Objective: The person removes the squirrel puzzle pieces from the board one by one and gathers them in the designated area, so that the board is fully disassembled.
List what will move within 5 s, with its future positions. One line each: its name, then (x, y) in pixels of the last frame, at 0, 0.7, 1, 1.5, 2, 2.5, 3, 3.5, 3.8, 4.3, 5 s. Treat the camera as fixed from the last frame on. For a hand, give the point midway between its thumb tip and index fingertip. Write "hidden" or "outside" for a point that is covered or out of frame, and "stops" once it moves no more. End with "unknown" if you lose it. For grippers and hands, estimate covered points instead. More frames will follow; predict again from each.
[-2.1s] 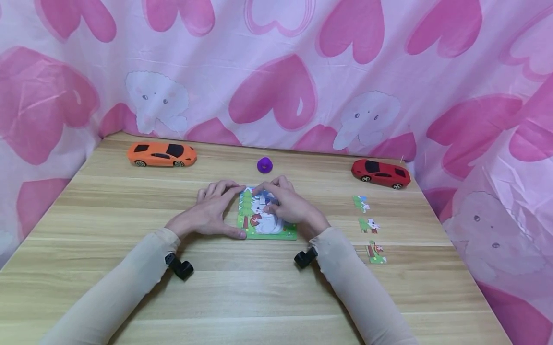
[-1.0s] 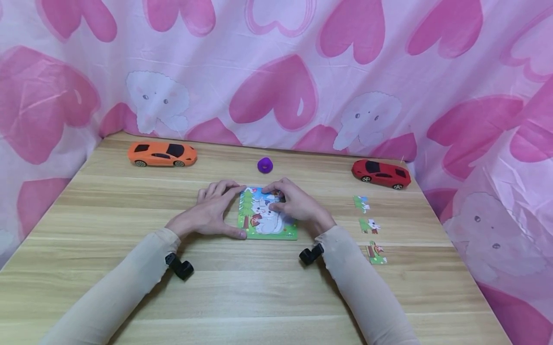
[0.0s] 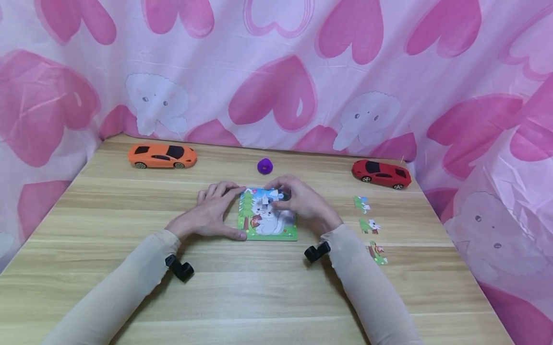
blue sky puzzle piece with squirrel ear: (273, 195) (311, 178) (328, 175) (337, 180) (332, 193) (331, 198) stops
right hand: (269, 198) (310, 179) (327, 177) (338, 182) (334, 195) (332, 200) (331, 201) (332, 198) (333, 179) (311, 163) (280, 187)

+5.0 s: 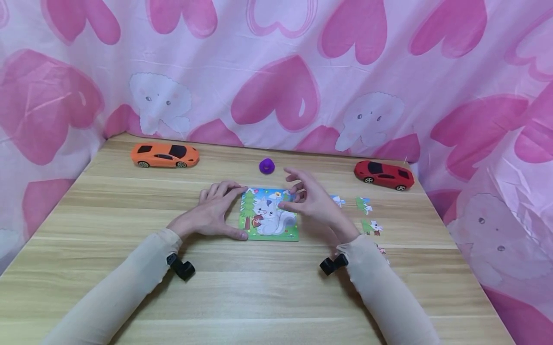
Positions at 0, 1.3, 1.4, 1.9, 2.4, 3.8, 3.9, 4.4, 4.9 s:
white squirrel face puzzle piece: (269, 211) (270, 211) (269, 211) (269, 211) (271, 212) (285, 190) (290, 187) (319, 181) (338, 187)
right hand: (282, 187) (270, 213) (270, 214) (271, 212) (270, 212) (287, 189) (292, 185) (322, 179) (341, 184)

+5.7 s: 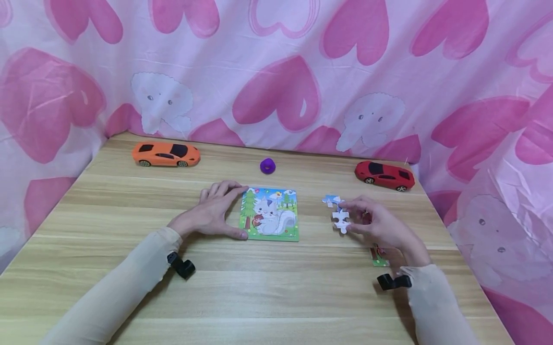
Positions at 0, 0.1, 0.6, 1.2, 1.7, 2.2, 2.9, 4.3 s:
right hand: (344, 219) (344, 220) (344, 224) (343, 224) (341, 216) (327, 189) (295, 187) (268, 220)

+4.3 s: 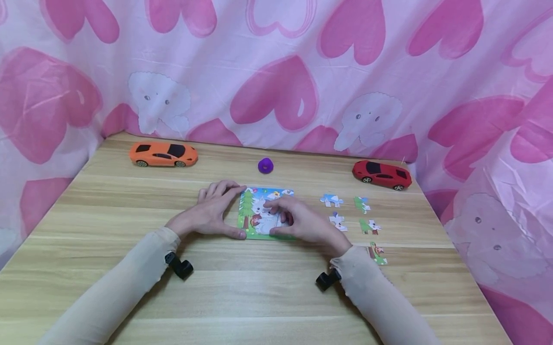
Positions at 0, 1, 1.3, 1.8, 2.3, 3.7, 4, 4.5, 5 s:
white squirrel body puzzle piece: (266, 225) (267, 225) (267, 225) (268, 224) (273, 215) (334, 201) (341, 209) (343, 234) (343, 248)
right hand: (267, 220) (263, 228) (264, 228) (264, 227) (272, 216) (334, 204) (342, 212) (345, 236) (342, 250)

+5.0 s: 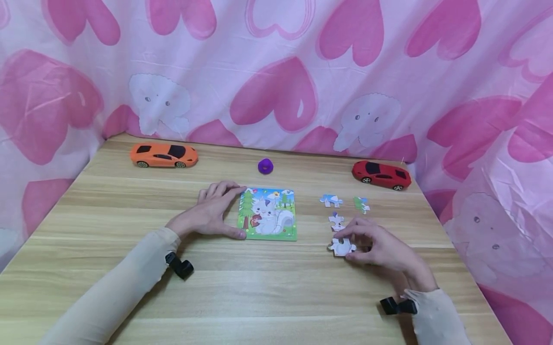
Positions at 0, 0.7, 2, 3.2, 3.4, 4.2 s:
right hand: (341, 249) (343, 252) (333, 197) (289, 186) (287, 189) (281, 200)

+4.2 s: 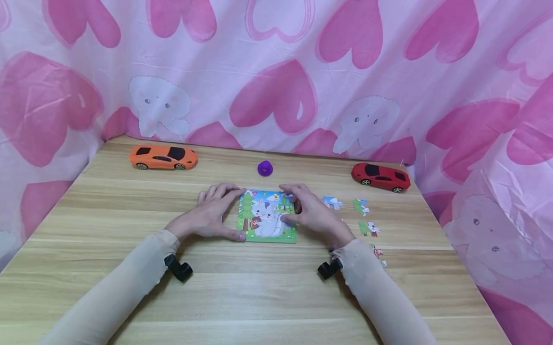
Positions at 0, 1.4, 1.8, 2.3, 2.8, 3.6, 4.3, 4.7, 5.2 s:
blue-green corner puzzle piece with sun: (283, 199) (283, 200) (283, 200) (282, 200) (282, 199) (294, 187) (314, 188) (311, 196) (308, 203)
right hand: (281, 202) (278, 209) (281, 203) (282, 201) (283, 198) (296, 187) (316, 189) (313, 197) (309, 203)

